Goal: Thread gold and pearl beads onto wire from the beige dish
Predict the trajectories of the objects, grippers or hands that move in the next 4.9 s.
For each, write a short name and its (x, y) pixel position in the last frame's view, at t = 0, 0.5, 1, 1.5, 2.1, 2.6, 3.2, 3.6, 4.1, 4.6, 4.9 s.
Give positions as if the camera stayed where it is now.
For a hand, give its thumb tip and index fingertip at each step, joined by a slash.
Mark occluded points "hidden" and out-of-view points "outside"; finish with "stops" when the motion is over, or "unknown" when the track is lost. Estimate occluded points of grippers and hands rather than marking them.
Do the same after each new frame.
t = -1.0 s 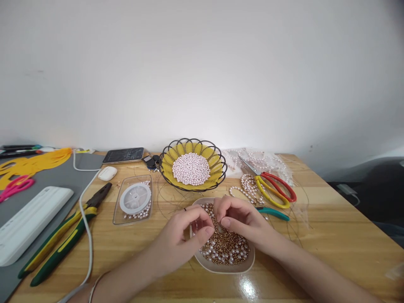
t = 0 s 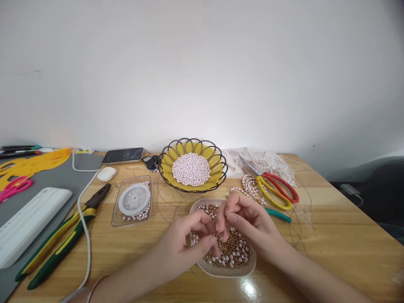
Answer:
thin wire strung with beads: (218, 231) (215, 228) (207, 229) (206, 228) (208, 229) (209, 227) (209, 228) (209, 227) (211, 229) (210, 230) (212, 232)
left hand: (217, 239)/(219, 240) (213, 231)/(212, 238) (210, 229)/(216, 235) (209, 230)/(217, 232) (207, 231)/(212, 235) (207, 228)/(210, 241) (206, 228)/(208, 244) (205, 226)/(207, 244) (206, 230)/(210, 246) (207, 231)/(210, 245) (208, 235)/(209, 250)
right hand: (226, 213)/(230, 221) (225, 213)/(226, 216) (217, 228)/(214, 237) (215, 231)/(206, 230) (219, 223)/(219, 238) (219, 220)/(219, 238) (217, 222)/(216, 236) (218, 222)/(214, 233) (221, 221)/(219, 238) (218, 225)/(214, 234) (221, 226)/(221, 241)

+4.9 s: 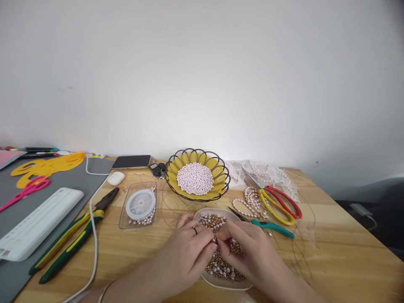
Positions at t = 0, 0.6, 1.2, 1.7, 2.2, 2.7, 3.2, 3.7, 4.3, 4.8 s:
left hand: (211, 242)/(211, 258) (210, 242)/(210, 255) (209, 238)/(212, 253) (208, 237)/(208, 253) (208, 237)/(209, 253) (208, 238)/(208, 253) (209, 241)/(208, 256) (207, 239)/(208, 253) (210, 244)/(209, 257) (207, 236)/(209, 249)
right hand: (223, 235)/(223, 249) (221, 236)/(220, 247) (218, 234)/(212, 241) (219, 233)/(217, 246) (218, 233)/(216, 246) (218, 232)/(215, 243) (221, 232)/(221, 249) (219, 231)/(216, 243) (225, 236)/(226, 251) (218, 231)/(212, 239)

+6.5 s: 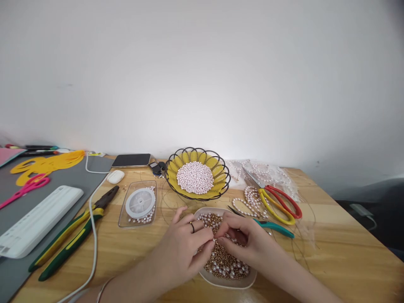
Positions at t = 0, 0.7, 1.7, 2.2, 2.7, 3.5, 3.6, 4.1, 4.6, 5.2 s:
thin wire strung with beads: (214, 240) (216, 244) (217, 249) (217, 247) (217, 244) (213, 239) stops
left hand: (208, 239)/(208, 250) (210, 243)/(207, 255) (211, 249)/(207, 261) (210, 245)/(208, 256) (211, 243)/(211, 254) (206, 240)/(206, 252) (206, 240)/(207, 253) (207, 240)/(207, 255) (210, 244)/(208, 257) (209, 242)/(209, 257)
right hand: (220, 238)/(220, 244) (220, 252)/(225, 249) (224, 255)/(228, 256) (218, 251)/(226, 252) (218, 247)/(226, 252) (215, 241)/(222, 249) (214, 243)/(221, 249) (211, 249)/(221, 248) (209, 249)/(222, 246) (208, 244)/(222, 244)

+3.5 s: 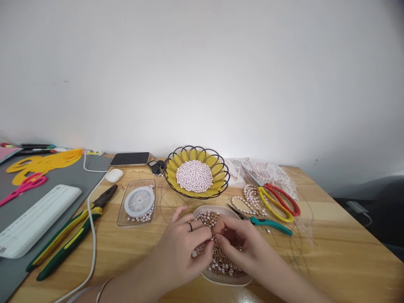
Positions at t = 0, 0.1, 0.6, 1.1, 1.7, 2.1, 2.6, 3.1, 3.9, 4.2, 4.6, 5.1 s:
left hand: (205, 239)/(205, 251) (206, 238)/(206, 251) (207, 239)/(206, 253) (209, 242)/(208, 255) (209, 240)/(208, 256) (207, 235)/(206, 249) (205, 234)/(205, 246) (208, 240)/(212, 240) (208, 243)/(210, 249) (205, 243)/(209, 244) (211, 245)/(212, 248) (216, 244)/(211, 254)
right hand: (215, 239)/(221, 247) (213, 241)/(220, 247) (210, 247)/(220, 246) (208, 247)/(221, 244) (208, 242)/(221, 243) (213, 229)/(219, 237) (214, 231)/(222, 242) (211, 232)/(215, 245) (212, 236)/(215, 250) (212, 236)/(220, 248) (213, 234)/(221, 246) (215, 229)/(224, 243)

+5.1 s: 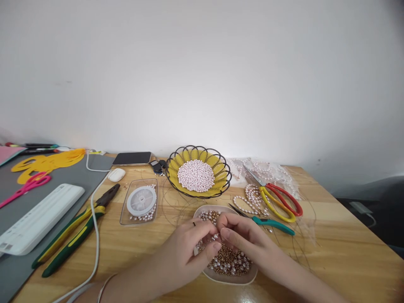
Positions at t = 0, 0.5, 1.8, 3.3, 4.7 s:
left hand: (218, 243)/(213, 253) (218, 244)/(215, 248) (219, 247)/(215, 262) (219, 245)/(214, 251) (220, 242)/(225, 263)

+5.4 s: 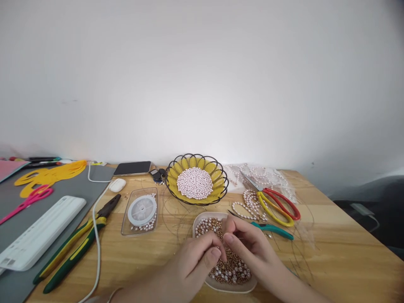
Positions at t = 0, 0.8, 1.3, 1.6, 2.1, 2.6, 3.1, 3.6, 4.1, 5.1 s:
red and yellow handled scissors: (268, 195) (267, 196) (298, 185) (263, 207) (249, 227) (246, 232) (247, 233) (246, 233) (248, 233) (244, 235)
thin wire strung with beads: (222, 245) hidden hidden hidden (212, 242) stops
left hand: (220, 248)/(222, 266) (210, 230)/(212, 251) (206, 228)/(209, 249) (209, 235)/(213, 257) (204, 236)/(210, 262) (206, 237)/(213, 258) (207, 237)/(215, 256) (213, 238)/(214, 249) (210, 239)/(214, 262) (206, 235)/(210, 257)
right hand: (223, 231)/(230, 251) (267, 200)/(276, 202) (280, 186)/(295, 187) (257, 206)/(267, 205) (249, 221)/(254, 224) (246, 224)/(253, 231) (245, 226)/(251, 231) (248, 226)/(250, 231) (242, 231)/(247, 231) (244, 229)/(242, 226)

